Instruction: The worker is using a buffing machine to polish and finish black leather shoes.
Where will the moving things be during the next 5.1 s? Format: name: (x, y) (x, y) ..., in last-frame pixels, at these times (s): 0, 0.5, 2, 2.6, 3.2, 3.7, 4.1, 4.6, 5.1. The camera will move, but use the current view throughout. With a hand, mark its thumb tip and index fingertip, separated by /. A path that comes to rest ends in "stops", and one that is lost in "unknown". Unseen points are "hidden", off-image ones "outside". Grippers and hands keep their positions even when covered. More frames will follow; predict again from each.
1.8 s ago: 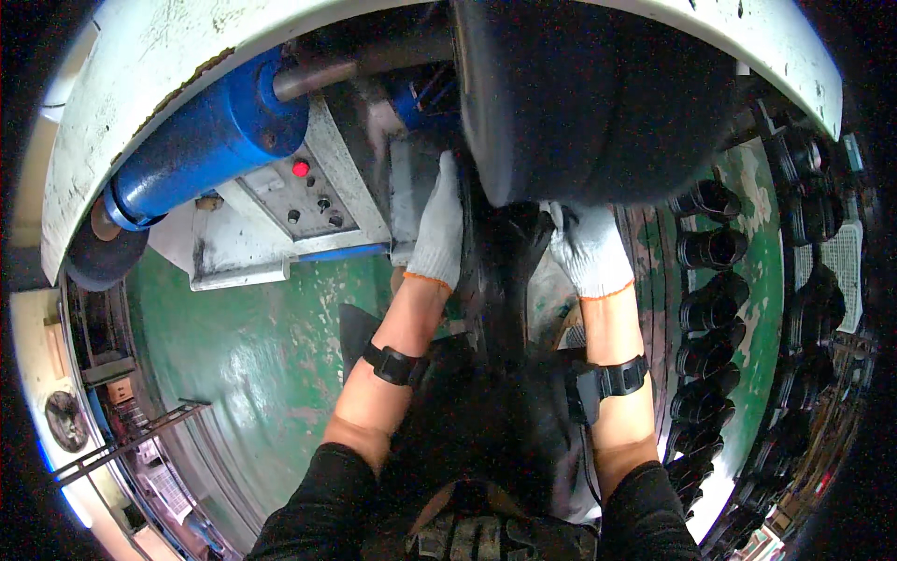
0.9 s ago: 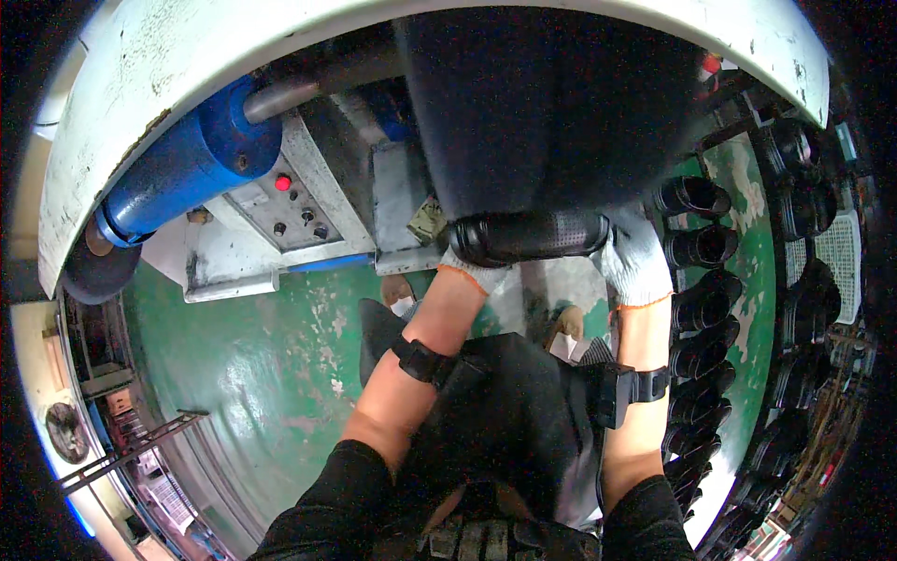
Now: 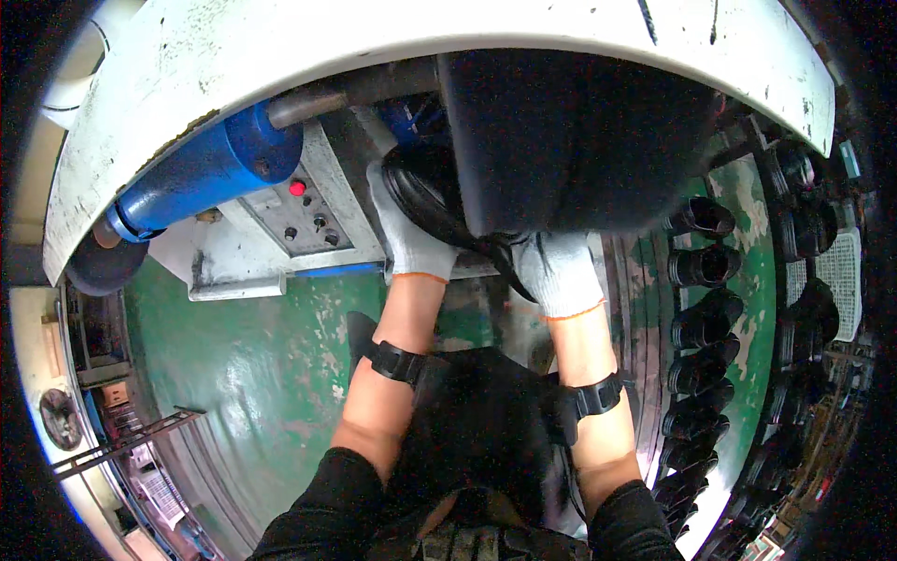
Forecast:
black leather shoe: (451, 213) (427, 212) (538, 255) (559, 289) (655, 492) hidden hidden hidden hidden
left hand: (380, 164)/(426, 136) (345, 168)/(389, 138) (479, 195)/(506, 178) (497, 211)/(578, 215) (608, 402)/(783, 376) (691, 504)/(731, 484) (607, 392)/(631, 390) (587, 369)/(604, 368) (577, 374)/(593, 375)
right hand: (504, 231)/(513, 184) (483, 223)/(491, 189) (563, 226)/(589, 182) (614, 332)/(577, 277) outside unknown

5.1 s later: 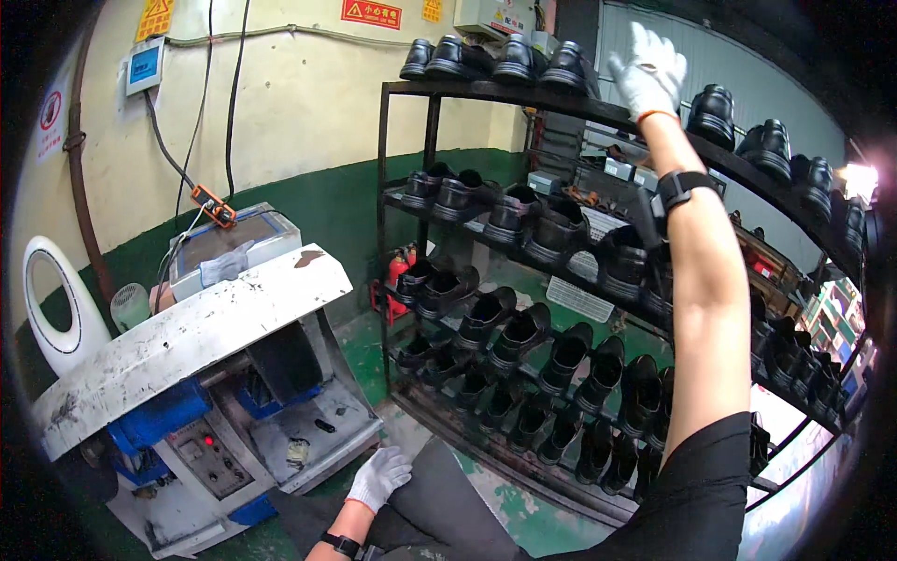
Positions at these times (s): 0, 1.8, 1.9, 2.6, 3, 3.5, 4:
left hand: (383, 450)/(401, 450) (280, 413)/(310, 404) (278, 409)/(304, 401) (272, 410)/(282, 405) (280, 406)/(300, 404) (276, 413)/(290, 417) (289, 408)/(297, 404)
right hand: (615, 52)/(635, 32) (330, 405)/(325, 402) (331, 406)/(328, 403) (337, 413)/(336, 409) (347, 421)/(345, 414) (326, 409)/(321, 402) (336, 404)/(331, 392)

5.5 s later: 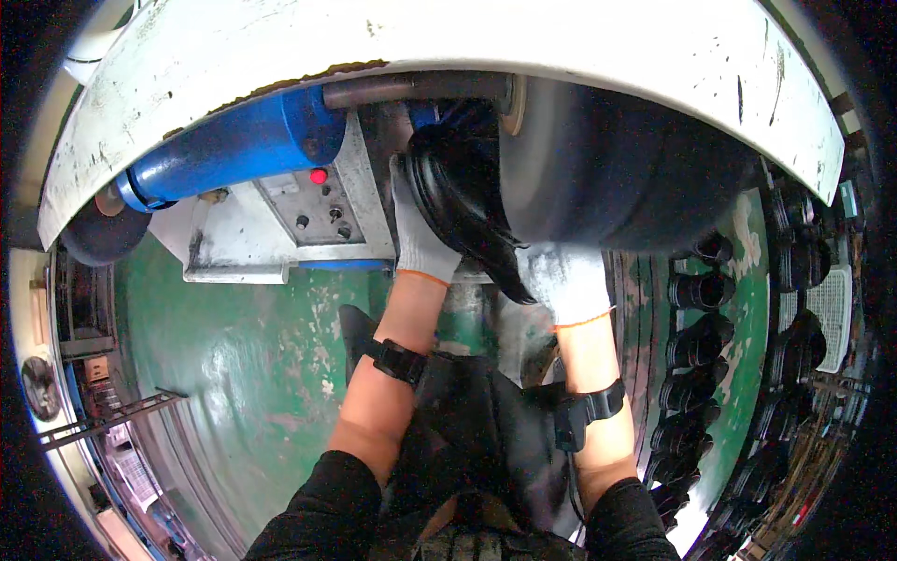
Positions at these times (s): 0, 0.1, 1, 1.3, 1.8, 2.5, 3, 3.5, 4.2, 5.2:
black leather shoe: (465, 208) (457, 206) (608, 285) (584, 263) (545, 254) (566, 326) (741, 524) hidden hidden hidden
left hand: (405, 163)/(441, 137) (392, 163)/(433, 136) (566, 209)/(598, 197) (549, 207)/(562, 190) (499, 202)/(533, 188) (511, 264)/(604, 288) (754, 530)/(817, 427) (700, 539)/(732, 510) (670, 490)/(682, 486) (512, 318)/(571, 313)
right hand: (518, 241)/(519, 212) (506, 234)/(508, 204) (639, 237)/(653, 262) (621, 235)/(623, 243) (569, 282)/(576, 256) (531, 419)/(541, 393) outside unknown

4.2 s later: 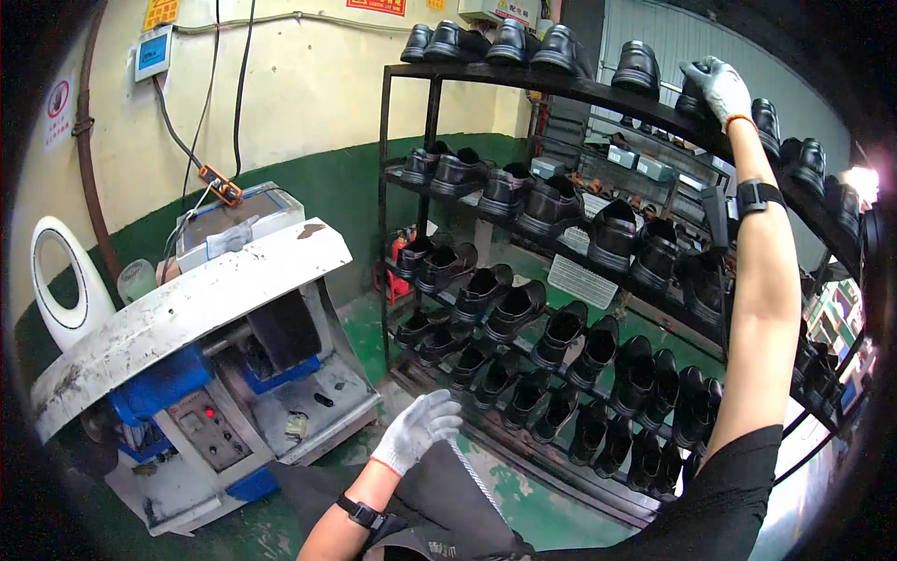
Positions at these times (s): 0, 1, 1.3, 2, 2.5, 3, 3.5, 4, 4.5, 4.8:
black leather shoe: (697, 95) (352, 417) (332, 410) (314, 398) (308, 398) (328, 424) (309, 406) (335, 393) (339, 397) (300, 395)
left hand: (420, 395)/(446, 394) (312, 409)/(340, 395) (293, 395)/(320, 384) (270, 377)/(280, 377) (272, 380)/(286, 379) (270, 381)/(287, 385) (303, 374)/(301, 362) (296, 380)/(303, 367) (276, 382)/(289, 368) (253, 380)/(262, 366)
right hand: (681, 61)/(699, 66) (359, 415)/(359, 404) (337, 377)/(322, 384) (319, 368)/(320, 370) (323, 382)/(322, 373) (329, 381)/(325, 373) (331, 368)/(322, 350) (357, 369)/(351, 358) (353, 372)/(346, 363) (344, 380)/(331, 365)

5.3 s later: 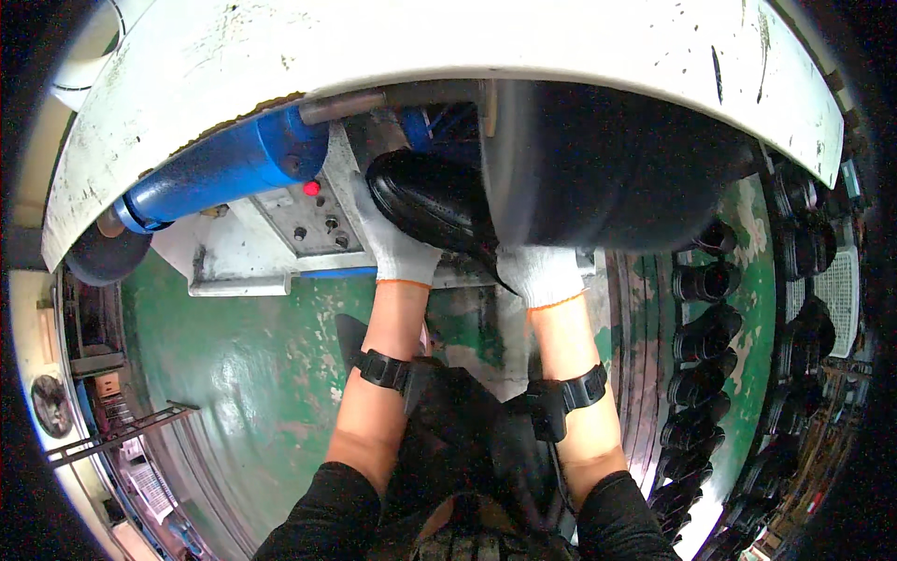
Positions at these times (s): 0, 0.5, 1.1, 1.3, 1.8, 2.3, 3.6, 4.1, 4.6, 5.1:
black leather shoe: (442, 210) (502, 246) (598, 273) (563, 272) (567, 264) (560, 355) hidden hidden hidden hidden
left hand: (356, 177)/(403, 149) (418, 165)/(461, 150) (568, 224)/(563, 189) (514, 206)/(528, 182) (485, 186)/(533, 172) (483, 244)/(571, 266) (577, 450)/(582, 428) (618, 437)/(635, 410) (597, 460)/(607, 433) (500, 349)/(558, 345)
right hand: (496, 228)/(502, 182) (558, 233)/(567, 193) (635, 227)/(640, 195) (598, 217)/(611, 178) (605, 273)/(596, 240) (544, 436)/(561, 398) unknown

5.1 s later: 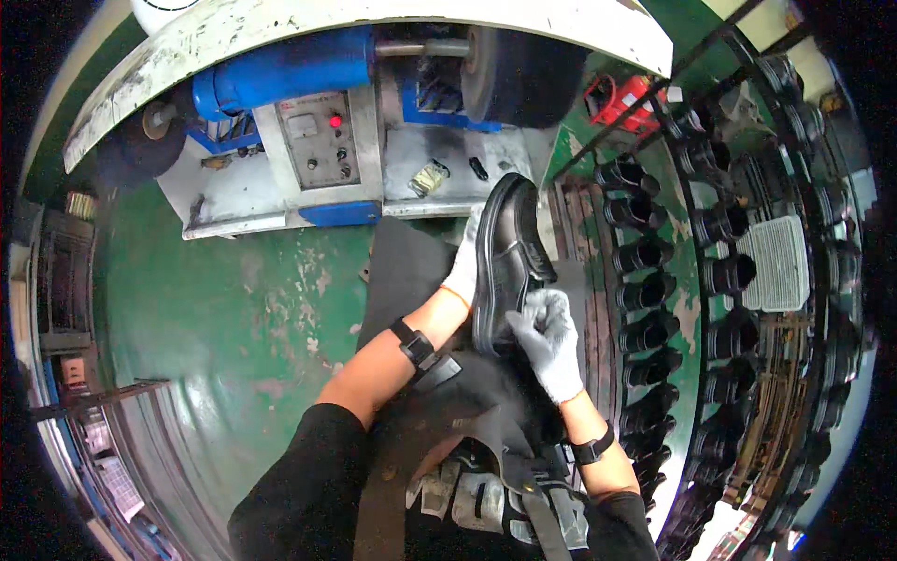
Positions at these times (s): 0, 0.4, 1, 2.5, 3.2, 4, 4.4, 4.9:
black leather shoe: (510, 264) (498, 209) (484, 190) (475, 214) (498, 193) (443, 153) (432, 140) (503, 196)
left hand: (478, 206)/(517, 207) (464, 158)/(497, 154) (442, 113)/(461, 124) (448, 126)/(461, 136) (503, 162)/(497, 149) (432, 114)/(444, 107) (392, 101)/(419, 85) (447, 121)/(477, 113)
right hand: (516, 311)/(525, 304) (529, 198)/(510, 183) (505, 148)/(508, 134) (513, 161)/(517, 141) (546, 170)/(541, 148) (496, 155)/(497, 142) (477, 143)/(478, 133) (524, 142)/(525, 135)

